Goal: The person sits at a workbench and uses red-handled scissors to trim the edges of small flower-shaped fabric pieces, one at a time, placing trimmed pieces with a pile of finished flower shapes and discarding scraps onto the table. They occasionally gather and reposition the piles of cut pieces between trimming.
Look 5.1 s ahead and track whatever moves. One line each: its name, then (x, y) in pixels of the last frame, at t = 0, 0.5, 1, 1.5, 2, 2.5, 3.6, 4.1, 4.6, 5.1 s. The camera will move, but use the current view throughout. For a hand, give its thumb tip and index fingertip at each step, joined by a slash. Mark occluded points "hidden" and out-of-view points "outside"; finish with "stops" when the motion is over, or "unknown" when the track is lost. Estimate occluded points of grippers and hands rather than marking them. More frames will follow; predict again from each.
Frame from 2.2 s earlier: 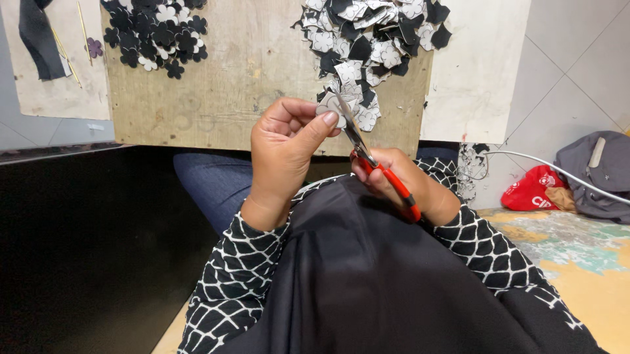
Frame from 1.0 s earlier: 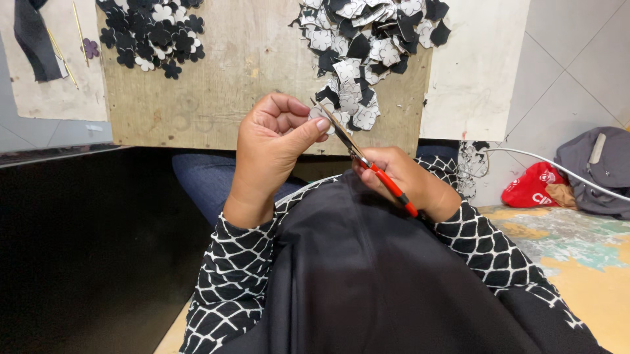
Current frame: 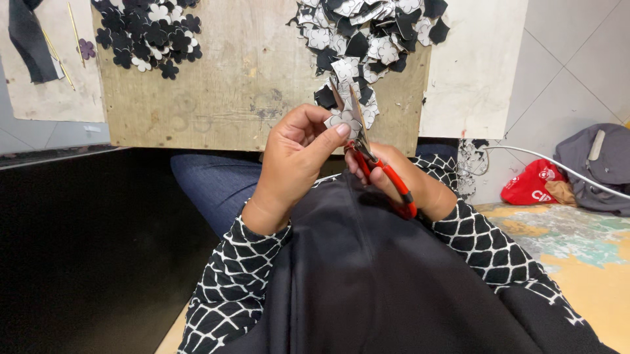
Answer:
red-handled scissors: (363, 149) (361, 149) (359, 148) (358, 149) (356, 147) (355, 150) (351, 148) (351, 147) (353, 143) (347, 125)
white fabric piece with flower outline: (343, 125) (346, 124) (347, 119) (340, 118) (334, 119) (327, 122) (323, 120) (327, 124) (332, 121) (323, 100)
left hand: (341, 130)/(338, 127) (338, 125)/(339, 120) (340, 125)/(336, 125) (332, 122)/(331, 120) (325, 120)/(323, 117) (321, 120)/(321, 116) (318, 117)/(316, 116) (326, 122)/(326, 119) (328, 120)/(328, 119) (318, 100)/(318, 97)
right hand: (373, 174)/(351, 168) (373, 170)/(343, 161) (371, 164)/(354, 173) (369, 165)/(359, 177) (366, 167)/(359, 179) (360, 168)/(357, 177) (356, 165)/(354, 173) (362, 167)/(349, 177) (363, 160)/(354, 170) (356, 141)/(352, 156)

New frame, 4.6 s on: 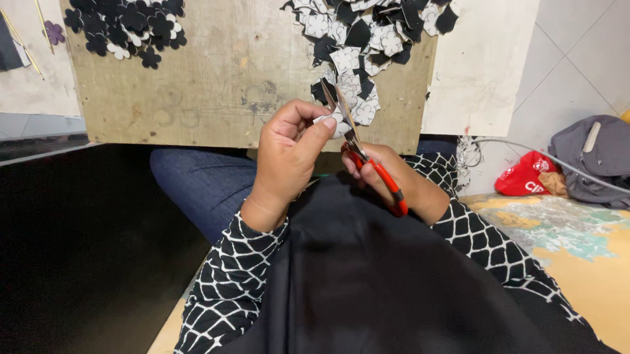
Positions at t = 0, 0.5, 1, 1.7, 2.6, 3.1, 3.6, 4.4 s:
red-handled scissors: (355, 147) (348, 125) (340, 78) outside outside outside outside outside
white fabric piece with flower outline: (333, 123) (323, 99) (301, 36) outside outside outside outside hidden
left hand: (329, 122)/(328, 120) (317, 98)/(317, 95) (301, 39)/(292, 30) outside outside outside outside outside
right hand: (367, 168)/(355, 174) (358, 145)/(353, 158) (343, 88)/(341, 106) outside outside outside outside outside/(355, 8)

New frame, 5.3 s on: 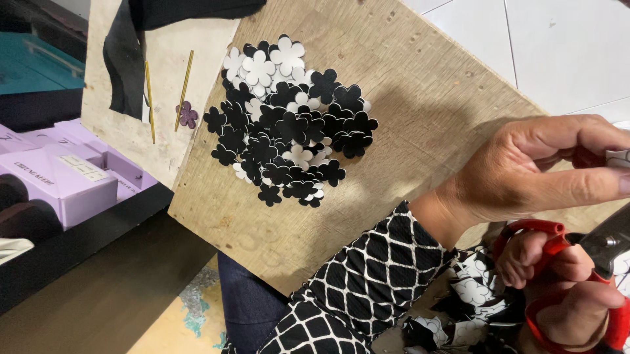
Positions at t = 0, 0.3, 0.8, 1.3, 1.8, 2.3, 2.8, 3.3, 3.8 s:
red-handled scissors: (586, 258) (586, 258) (586, 248) (587, 270) outside outside outside outside outside
white fabric piece with flower outline: (619, 158) (620, 158) outside outside outside outside outside outside outside
left hand: (611, 189)/(607, 179) (608, 189)/(605, 184) (600, 181)/(619, 175) (622, 195)/outside outside outside outside outside outside
right hand: (625, 304)/(525, 264) (624, 303)/(523, 263) (615, 307)/(512, 260) (597, 302)/(523, 275) outside outside outside outside outside

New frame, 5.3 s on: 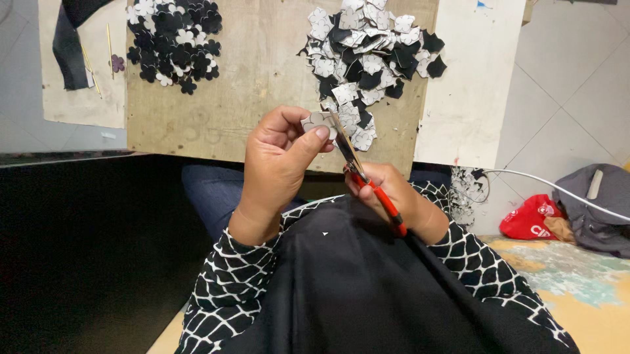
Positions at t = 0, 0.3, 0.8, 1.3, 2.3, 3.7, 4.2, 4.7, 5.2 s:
white fabric piece with flower outline: (319, 125) (320, 123) (318, 125) (321, 130) (318, 132) (311, 129) (323, 142) (333, 141) (338, 141)
left hand: (320, 131)/(316, 121) (319, 131)/(314, 116) (319, 137)/(306, 123) (323, 139)/(311, 126) (325, 142)/(311, 126) (310, 137)/(299, 129) (326, 151)/(319, 138) (329, 144)/(325, 138) (334, 147)/(328, 146)
right hand: (363, 191)/(358, 192) (363, 193)/(353, 190) (361, 195)/(348, 187) (361, 195)/(342, 185) (358, 193)/(343, 186) (351, 193)/(349, 193) (361, 196)/(335, 179) (367, 195)/(337, 189) (360, 193)/(340, 186)

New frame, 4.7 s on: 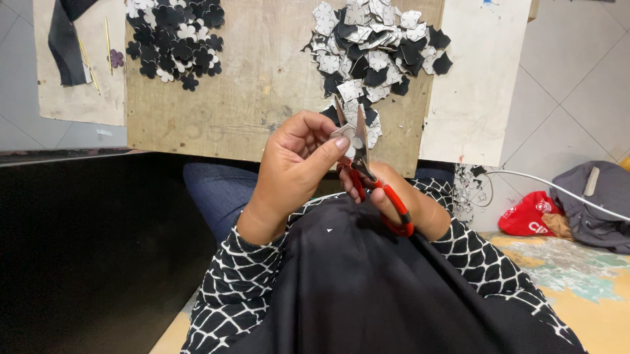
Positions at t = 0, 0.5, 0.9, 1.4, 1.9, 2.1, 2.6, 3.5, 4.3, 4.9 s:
white fabric piece with flower outline: (345, 139) (351, 138) (348, 135) (336, 130) (328, 139) (331, 140) (334, 130) (329, 131) (333, 124) (329, 120)
left hand: (342, 142)/(337, 136) (347, 145)/(341, 144) (344, 140)/(337, 138) (331, 130)/(331, 125) (327, 134)/(325, 134) (329, 135)/(328, 134) (331, 129)/(327, 114) (332, 131)/(319, 117) (336, 133)/(332, 124) (329, 124)/(328, 123)
right hand: (381, 194)/(346, 187) (373, 191)/(350, 184) (372, 187)/(353, 185) (366, 185)/(356, 190) (361, 190)/(351, 186) (363, 189)/(344, 180) (363, 183)/(341, 163) (364, 186)/(340, 168) (366, 181)/(353, 178) (367, 179)/(354, 177)

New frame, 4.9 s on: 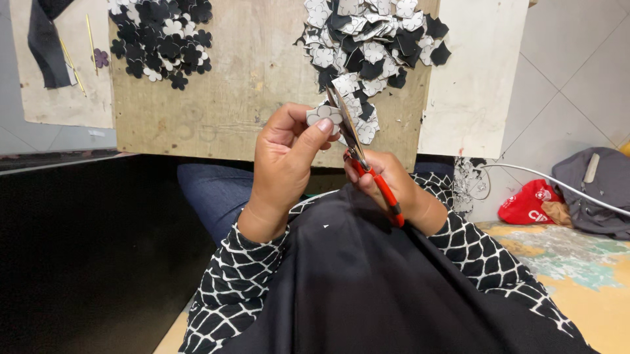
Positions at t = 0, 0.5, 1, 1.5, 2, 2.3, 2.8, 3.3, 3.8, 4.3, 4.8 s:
red-handled scissors: (359, 157) (355, 158) (352, 160) (354, 161) (352, 163) (352, 163) (352, 164) (350, 164) (351, 162) (348, 165) (347, 167)
white fabric piece with flower outline: (324, 119) (316, 117) (314, 120) (320, 125) (317, 126) (314, 124) (310, 121) (313, 124) (314, 119) (311, 123) (310, 123)
left hand: (324, 124)/(323, 123) (314, 123)/(308, 115) (313, 128)/(306, 122) (320, 129)/(312, 125) (317, 132)/(311, 126) (315, 131)/(308, 125) (310, 128)/(304, 119) (309, 132)/(302, 128) (310, 132)/(310, 128) (312, 136)/(313, 137) (305, 134)/(305, 136)
right hand: (365, 180)/(352, 176) (360, 180)/(354, 181) (356, 184)/(345, 178) (361, 183)/(348, 178) (359, 185)/(339, 174) (358, 186)/(346, 180) (356, 185)/(353, 184) (354, 187)/(349, 186) (356, 184)/(353, 185) (355, 187)/(346, 184) (350, 188)/(354, 190)

